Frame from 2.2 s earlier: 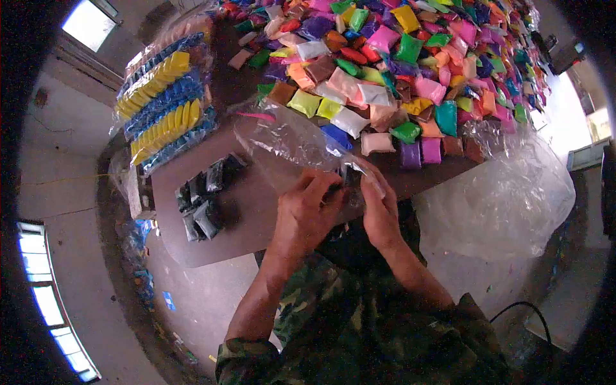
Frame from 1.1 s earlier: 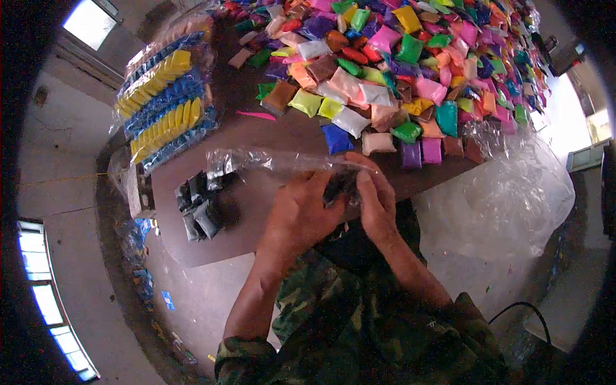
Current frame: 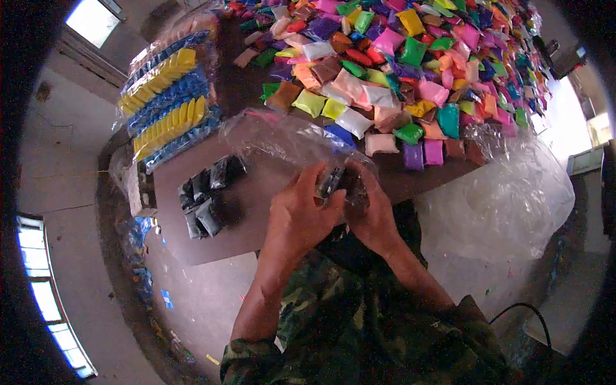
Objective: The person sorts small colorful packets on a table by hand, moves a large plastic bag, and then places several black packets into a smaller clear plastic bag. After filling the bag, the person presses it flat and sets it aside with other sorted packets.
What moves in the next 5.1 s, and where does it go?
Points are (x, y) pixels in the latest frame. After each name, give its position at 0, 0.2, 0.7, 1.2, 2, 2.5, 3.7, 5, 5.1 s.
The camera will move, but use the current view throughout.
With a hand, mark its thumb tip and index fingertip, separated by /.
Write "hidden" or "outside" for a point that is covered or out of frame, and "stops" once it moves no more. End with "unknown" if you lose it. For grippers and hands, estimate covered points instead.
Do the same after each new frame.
small clear plastic bag: (298, 149) (300, 161) (298, 167) (296, 171) (299, 171) (297, 171) (307, 163) (298, 157) (299, 159)
bunch of black packets: (209, 218) (209, 218) (209, 218) (212, 215) (224, 221) (223, 220) (308, 175) (318, 178) (318, 177)
left hand: (336, 194)/(324, 166) (322, 192)/(322, 170) (299, 199)/(297, 181) (210, 227)/(203, 212) (233, 236)/(221, 215) (224, 232)/(216, 210) (310, 185)/(300, 159) (262, 204)/(252, 187) (217, 219)/(209, 209)
right hand: (345, 197)/(353, 163) (339, 202)/(349, 166) (334, 203)/(345, 168) (337, 204)/(349, 168) (341, 203)/(351, 165) (337, 203)/(348, 169) (338, 200)/(347, 167) (335, 204)/(346, 168) (337, 207)/(348, 171)

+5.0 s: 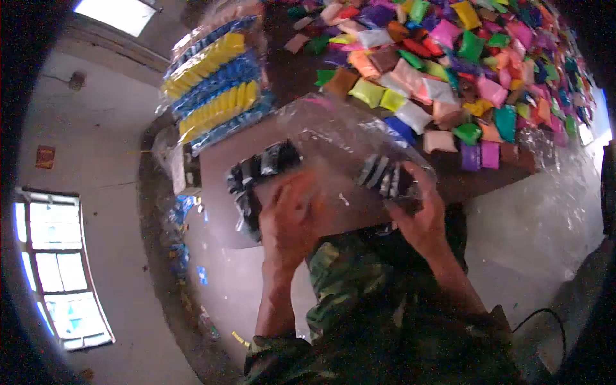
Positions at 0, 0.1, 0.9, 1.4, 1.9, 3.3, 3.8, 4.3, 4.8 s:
bunch of black packets: (248, 214) (252, 211) (247, 210) (250, 218) (254, 221) (362, 157) (354, 155) stops
bunch of black packets: (238, 178) (238, 178) (238, 178) (238, 178) (238, 178) (238, 178) (238, 178) (245, 171) (276, 156)
left hand: (316, 195)/(307, 177) (266, 206)/(258, 196) (244, 213)/(233, 200) (250, 224)/(244, 215) (248, 218)/(240, 212) (358, 167)/(352, 145) (344, 165)/(341, 142) (237, 169)/(238, 156) (272, 157)/(277, 143)

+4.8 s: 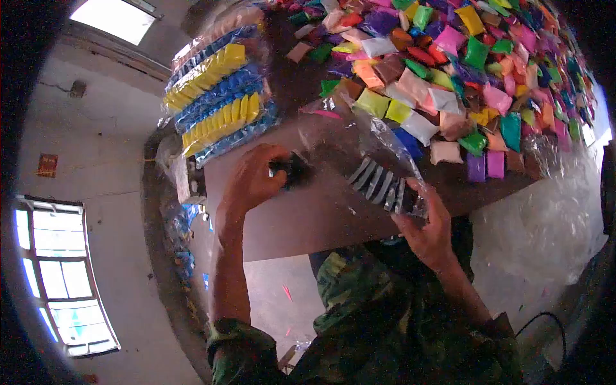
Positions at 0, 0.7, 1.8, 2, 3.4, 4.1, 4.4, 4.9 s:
bunch of black packets: (281, 169) (282, 184) (343, 162) stops
bunch of black packets: (278, 180) (278, 180) (278, 180) (278, 180) (278, 180) (287, 191) (288, 191) (278, 212)
left hand: (278, 172)/(282, 157) (284, 192)/(281, 173) (348, 167)/(342, 151) (344, 169)/(339, 153) (253, 202)/(253, 183) (283, 197)/(285, 172) (285, 195)/(287, 167) (275, 218)/(270, 195)

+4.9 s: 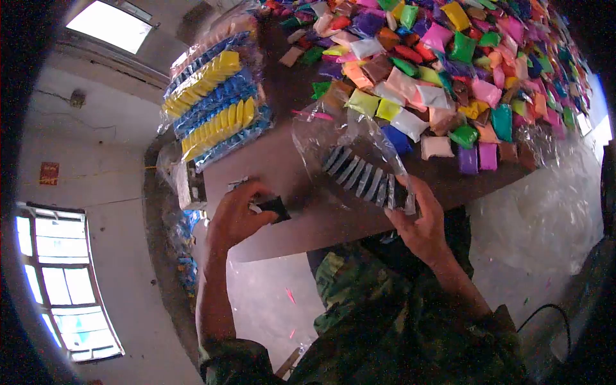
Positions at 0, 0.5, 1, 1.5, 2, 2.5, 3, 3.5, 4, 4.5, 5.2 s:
small clear plastic bag: (353, 164) (358, 163) (358, 163) (371, 164) (371, 160) (381, 160) (373, 168) (381, 166) (361, 169) (358, 169) (357, 163)
bunch of black packets: (271, 208) (322, 141) (323, 147) hidden hidden hidden hidden hidden (321, 161) (321, 158) (324, 149)
bunch of black packets: (241, 186) (241, 186) (241, 186) (241, 186) (241, 186) (241, 186) (241, 186) (241, 186) (240, 194) (262, 195) (307, 124)
left hand: (272, 217)/(266, 195) (323, 148)/(310, 127) (323, 153)/(311, 132) (334, 151)/(315, 132) (330, 154)/(322, 145) (349, 151)/(344, 147) (340, 154)/(329, 141) (325, 162)/(319, 150) (231, 190)/(229, 193) (258, 194)/(254, 184) (310, 119)/(300, 109)
right hand: (389, 209)/(400, 179) (390, 210)/(400, 179) (390, 208)/(399, 179) (401, 203)/(409, 173) (408, 194)/(416, 166) (410, 192)/(421, 162) (398, 199)/(413, 164) (389, 212)/(406, 177) (390, 210)/(403, 178) stops

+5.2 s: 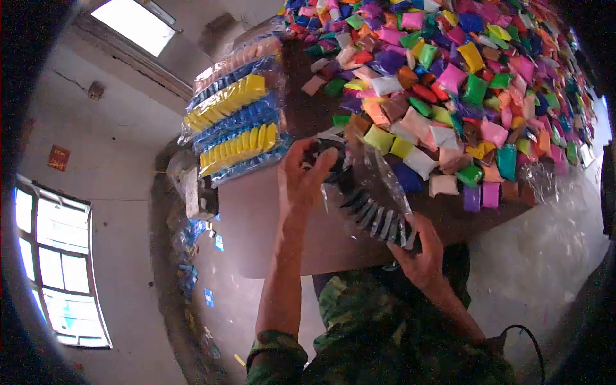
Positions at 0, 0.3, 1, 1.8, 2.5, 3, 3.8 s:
small clear plastic bag: (371, 197) (369, 195) (367, 197) (370, 199) (362, 201) (359, 209) (349, 205)
bunch of black packets: (402, 232) (396, 230) (397, 229) (400, 229) (389, 226) (392, 233) (383, 227)
bunch of black packets: (386, 224) (381, 223) (381, 223) (383, 223) (374, 222) (375, 227) (368, 222)
bunch of black packets: (371, 215) (367, 213) (367, 215) (366, 217) (359, 215) (361, 222) (353, 216)
bunch of black packets: (358, 202) (355, 200) (354, 203) (352, 206) (346, 207) (343, 208) (339, 208)
bunch of black packets: (345, 186) (343, 184) (344, 188) (340, 194) (333, 198) hidden hidden
bunch of black packets: (327, 157) (328, 156) (327, 170) (333, 173) (327, 183) (327, 180) (317, 187)
left hand: (331, 153)/(321, 142) (330, 153)/(323, 143) (326, 177)/(323, 158) (327, 181)/(321, 168) (318, 211)/(309, 194) (328, 202)/(319, 193) (309, 202)/(301, 187)
right hand: (392, 243)/(408, 216) (392, 243)/(409, 216) (392, 244)/(409, 216) (394, 242)/(411, 214) (382, 242)/(377, 211) (318, 190)/(321, 171) (317, 181)/(318, 175)

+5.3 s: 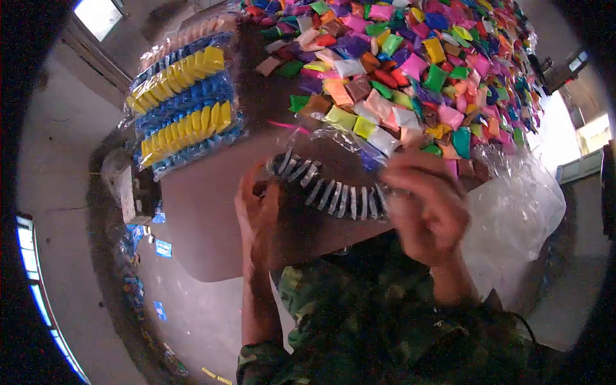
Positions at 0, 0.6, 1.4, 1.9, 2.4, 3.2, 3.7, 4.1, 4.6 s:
small clear plastic bag: (332, 183) (330, 185) (318, 198) (315, 203) (313, 207) (318, 208) (318, 208) (317, 207) (312, 211)
bunch of black packets: (357, 203) (352, 198) (347, 206) hidden hidden hidden hidden hidden (350, 217)
bunch of black packets: (339, 199) (331, 197) (326, 205) hidden hidden hidden hidden hidden (332, 217)
bunch of black packets: (321, 193) (310, 194) (307, 204) hidden hidden hidden hidden hidden (313, 217)
bunch of black packets: (304, 175) (293, 184) (287, 200) hidden hidden hidden hidden hidden (293, 215)
bunch of black packets: (284, 167) (274, 180) (270, 197) (266, 200) (268, 211) stops
left hand: (273, 186)/(265, 163) (255, 197)/(253, 177) (251, 215)/(237, 199) (243, 210)/(239, 203) (242, 208)/(243, 208) stops
right hand: (376, 219)/(386, 162) (362, 219)/(381, 178) (366, 208)/(380, 176) (267, 198)/(259, 184) (263, 207)/(259, 201) (316, 247)/(308, 204) (306, 252)/(288, 199) (300, 247)/(284, 186) (347, 243)/(339, 169)

